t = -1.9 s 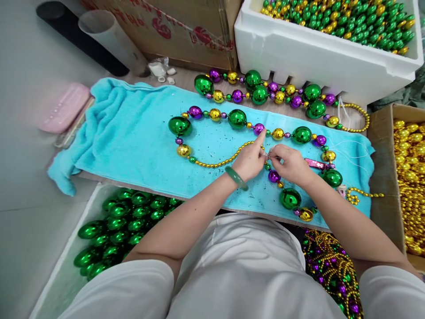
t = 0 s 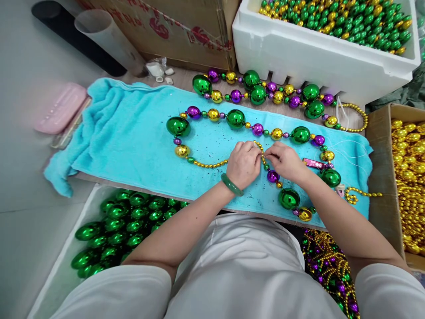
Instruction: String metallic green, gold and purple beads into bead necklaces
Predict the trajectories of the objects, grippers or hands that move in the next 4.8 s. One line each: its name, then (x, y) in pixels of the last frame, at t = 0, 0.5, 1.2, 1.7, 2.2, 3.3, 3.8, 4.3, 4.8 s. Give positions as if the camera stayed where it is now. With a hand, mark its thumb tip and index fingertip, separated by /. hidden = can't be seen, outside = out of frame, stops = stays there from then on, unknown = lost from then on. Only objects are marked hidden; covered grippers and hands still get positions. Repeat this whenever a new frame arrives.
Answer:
left hand: (260, 156)/(261, 156) (267, 159)/(271, 160) (244, 163)/(244, 167) (253, 147)/(252, 156) (263, 151)/(260, 158) (272, 153)/(272, 157) (268, 156)/(272, 154) (268, 154)/(276, 150) (258, 158)/(260, 163)
right hand: (267, 156)/(263, 160) (267, 158)/(268, 161) (291, 158)/(287, 161) (284, 151)/(285, 154) (271, 152)/(279, 154) (273, 149)/(269, 143) (273, 158)/(270, 160) (265, 158)/(266, 157) (289, 157)/(290, 159)

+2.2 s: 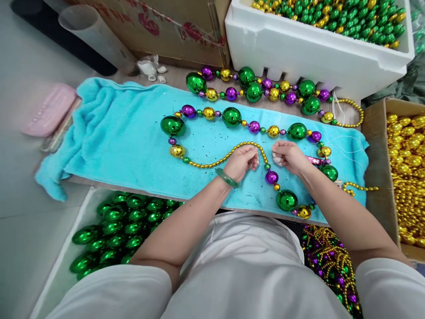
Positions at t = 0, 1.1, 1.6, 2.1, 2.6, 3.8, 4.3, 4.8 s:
green, gold and purple bead necklace: (252, 151) (251, 148) (250, 148) (252, 148) (252, 148) (255, 150) (307, 80) hidden
left hand: (259, 149)/(257, 156) (269, 151)/(269, 154) (265, 154)/(268, 152) (264, 152)/(273, 148) (255, 156)/(257, 161) (261, 132)/(261, 135) (229, 139)/(229, 134) unknown
right hand: (268, 149)/(276, 151) (270, 147)/(266, 141) (269, 155)/(267, 158) (262, 156)/(263, 155) (286, 154)/(287, 156) (262, 149)/(264, 148) unknown

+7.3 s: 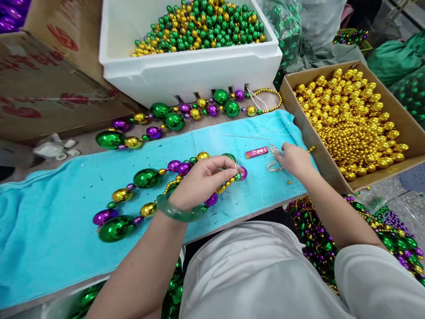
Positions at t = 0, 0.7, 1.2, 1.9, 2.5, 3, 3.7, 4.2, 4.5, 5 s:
small scissors with wrapped handles: (275, 158) (290, 150) (257, 184) (253, 185) (251, 186) (276, 163) (288, 160) stops
pink lighter: (256, 152) (256, 152) (256, 152) (256, 152) (256, 152) (256, 152) (265, 139) (250, 143) (251, 139) (259, 139)
left hand: (242, 171)/(239, 175) (233, 166)/(226, 169) (238, 162)/(233, 166) (242, 166)/(241, 171) (241, 166)/(240, 171) (234, 153)/(230, 158) (221, 156)/(222, 127) (236, 152)/(234, 124) (239, 160)/(240, 142) (236, 155)/(235, 140)
right hand: (278, 153)/(283, 152) (289, 151)/(291, 152) (251, 179)/(244, 177) (247, 182)/(245, 180) (244, 183)/(245, 182) (270, 161)/(273, 154) (262, 138)/(258, 138) (235, 146)/(237, 149) (234, 144)/(240, 148) (246, 137)/(248, 138)

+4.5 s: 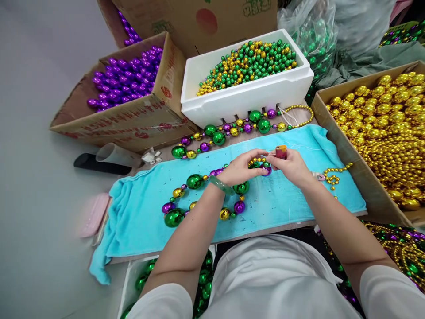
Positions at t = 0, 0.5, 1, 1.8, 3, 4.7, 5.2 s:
pink lighter: (281, 153) (288, 152) (288, 163) (279, 166) hidden (290, 164) (290, 164)
left hand: (268, 173)/(270, 156) (266, 167)/(266, 154) (263, 169)/(263, 162) (265, 170)/(263, 163) (254, 176)/(251, 169) (336, 235)/(355, 214) (313, 220)/(353, 228)
right hand: (265, 158)/(270, 161) (275, 152)/(278, 152) (287, 153)/(281, 170) (275, 157)/(277, 170) (277, 163)/(284, 161) unknown

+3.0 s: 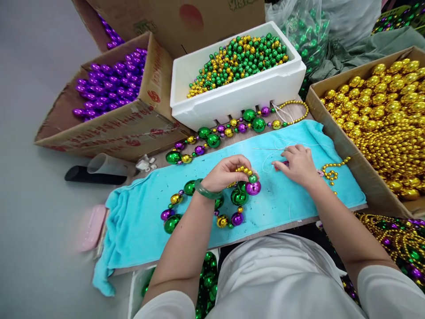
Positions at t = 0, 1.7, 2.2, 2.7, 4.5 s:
green, gold and purple bead necklace: (212, 198) hidden hidden outside hidden
left hand: (250, 180)/(247, 172) (337, 233)/(355, 211) (313, 218)/(353, 223) (313, 219)/(352, 223) (217, 225)/(221, 219)

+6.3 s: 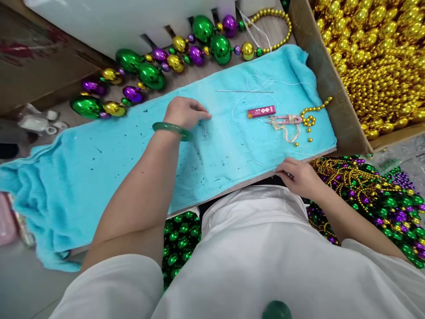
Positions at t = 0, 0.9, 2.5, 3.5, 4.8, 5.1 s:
pink lighter: (261, 112) (261, 112) (261, 112) (261, 112) (259, 140) (257, 138)
thin white thread: (252, 93) (252, 93) (252, 93) (261, 97) (259, 109) (254, 104)
left hand: (215, 109)/(201, 116) (268, 162)/(267, 164) (263, 168)/(264, 164) (232, 106)/(234, 108) (220, 93)/(223, 96) (228, 95)/(230, 101)
right hand: (280, 172)/(275, 173) (294, 175)/(288, 173) (299, 170)/(293, 164) (280, 95)/(277, 99) (266, 133)/(268, 138) (268, 119)/(268, 121)

